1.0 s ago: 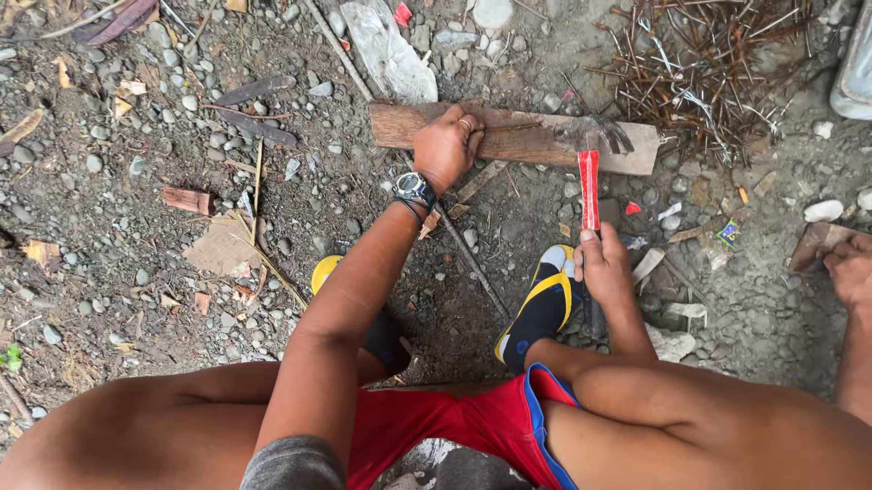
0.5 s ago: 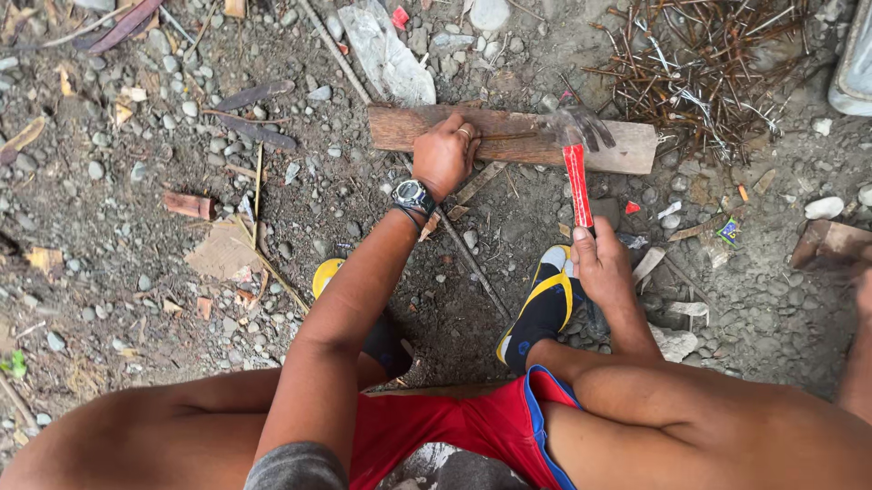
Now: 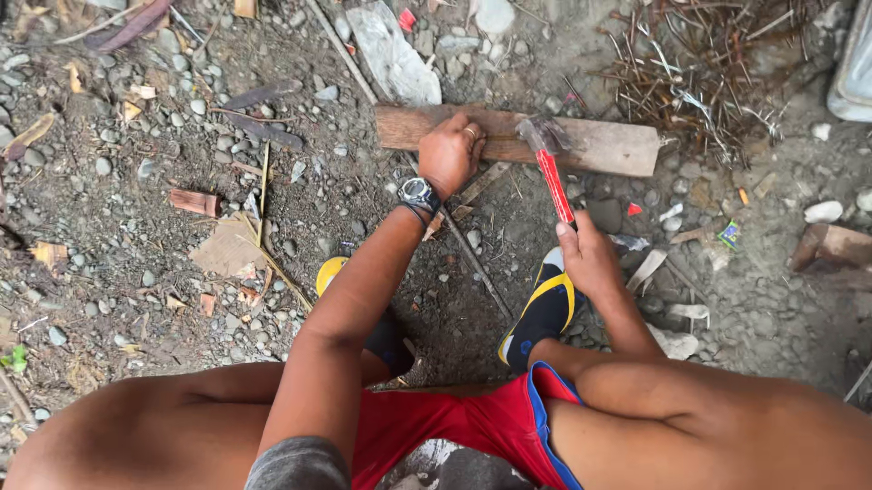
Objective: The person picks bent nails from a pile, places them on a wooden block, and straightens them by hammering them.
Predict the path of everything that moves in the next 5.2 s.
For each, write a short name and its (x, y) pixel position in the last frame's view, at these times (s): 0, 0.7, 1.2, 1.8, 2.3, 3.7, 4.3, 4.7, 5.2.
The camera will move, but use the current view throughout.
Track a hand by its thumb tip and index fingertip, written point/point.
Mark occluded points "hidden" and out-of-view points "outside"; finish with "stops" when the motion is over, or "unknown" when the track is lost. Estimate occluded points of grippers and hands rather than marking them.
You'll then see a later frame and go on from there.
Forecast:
red-handled claw hammer: (561, 204) (573, 195) (553, 202) (579, 196) (574, 198) (565, 225) stops
left hand: (479, 138)/(474, 138) (478, 134)/(475, 131) (476, 133)/(472, 132) (476, 137)/(470, 136) (470, 140)/(469, 137) outside (579, 77)/(582, 66) (571, 84)/(573, 76) (596, 86)/(586, 84)
right hand: (558, 224)/(569, 222) (571, 220)/(570, 220) (551, 224)/(562, 218) (575, 226)/(579, 224) (573, 229)/(575, 221) (546, 247)/(550, 249) stops

